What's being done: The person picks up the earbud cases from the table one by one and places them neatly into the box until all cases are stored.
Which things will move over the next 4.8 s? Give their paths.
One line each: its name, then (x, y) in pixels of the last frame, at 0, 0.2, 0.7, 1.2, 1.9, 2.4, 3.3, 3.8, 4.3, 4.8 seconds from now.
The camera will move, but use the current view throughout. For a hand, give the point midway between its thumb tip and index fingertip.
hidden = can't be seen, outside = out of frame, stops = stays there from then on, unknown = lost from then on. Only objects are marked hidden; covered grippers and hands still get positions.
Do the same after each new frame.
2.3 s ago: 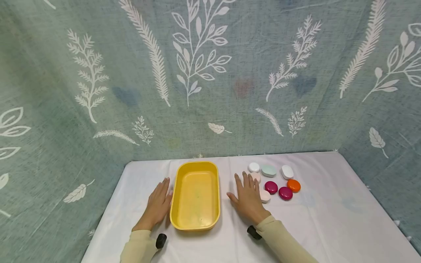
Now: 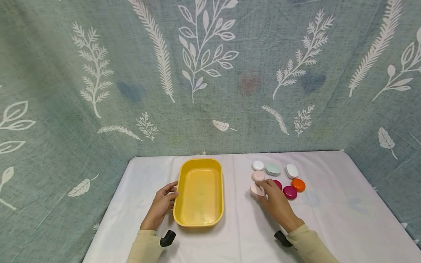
pale pink oval case: (257, 190) (253, 188) (244, 181) (230, 175) (212, 172) (201, 170) (194, 172) (193, 177) stops
right hand: (252, 191) (248, 189) (239, 184) (224, 177) (206, 174) (194, 173) (188, 174) (189, 174) (206, 169) (241, 169)

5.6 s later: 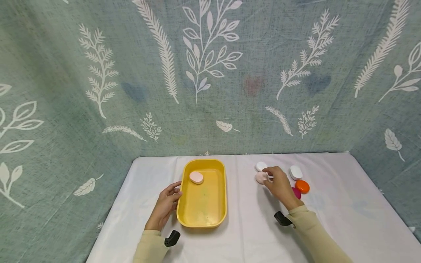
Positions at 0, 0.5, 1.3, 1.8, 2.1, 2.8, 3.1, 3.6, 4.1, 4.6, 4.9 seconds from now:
pale pink round case: (261, 178) (261, 178) (259, 181) (255, 183) (247, 179) (222, 172) (216, 171) (211, 170) (209, 172) stops
right hand: (260, 177) (257, 179) (255, 182) (250, 185) (242, 180) (215, 173) (208, 172) (204, 171) stops

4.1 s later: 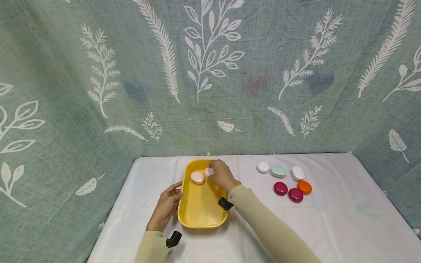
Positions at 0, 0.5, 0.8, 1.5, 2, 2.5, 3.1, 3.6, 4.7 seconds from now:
magenta round case: (280, 188) (280, 188) (280, 188) (280, 188) (280, 188) (280, 188) (277, 188) (262, 186) (222, 180)
right hand: (203, 173) (203, 174) (203, 174) (246, 172) (267, 182) (271, 189) (270, 190) (255, 188) (215, 183)

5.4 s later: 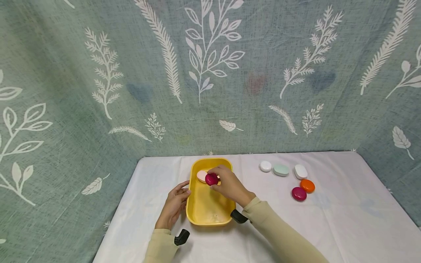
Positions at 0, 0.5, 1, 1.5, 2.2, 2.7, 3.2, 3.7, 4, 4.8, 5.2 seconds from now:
magenta round case: (212, 179) (206, 181) (204, 182) (203, 182) (202, 189) stops
right hand: (204, 182) (198, 184) (195, 185) (194, 185) (207, 182) (246, 180) (279, 189) (293, 193) (295, 195) (291, 199) (286, 198)

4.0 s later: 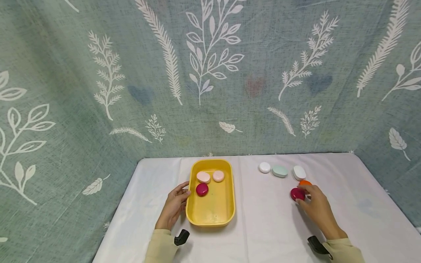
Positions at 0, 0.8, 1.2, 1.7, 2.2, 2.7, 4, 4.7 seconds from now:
magenta round case: (297, 194) (296, 196) (292, 196) (279, 192) (262, 185) (247, 181) (220, 179) (216, 181)
right hand: (294, 196) (290, 199) (285, 199) (272, 194) (256, 187) (240, 184) (213, 181) (209, 185)

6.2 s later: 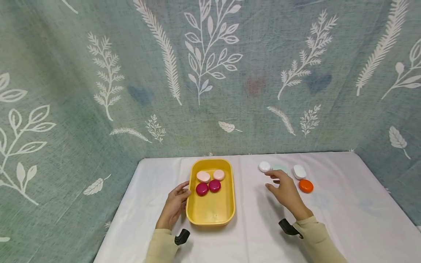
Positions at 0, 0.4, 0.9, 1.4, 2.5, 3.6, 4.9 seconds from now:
orange round case: (306, 186) (306, 186) (306, 186) (304, 187) (289, 192) (261, 189) (230, 186)
right hand: (262, 180) (287, 185) (301, 186) (299, 189) (282, 195) (254, 192) (222, 190)

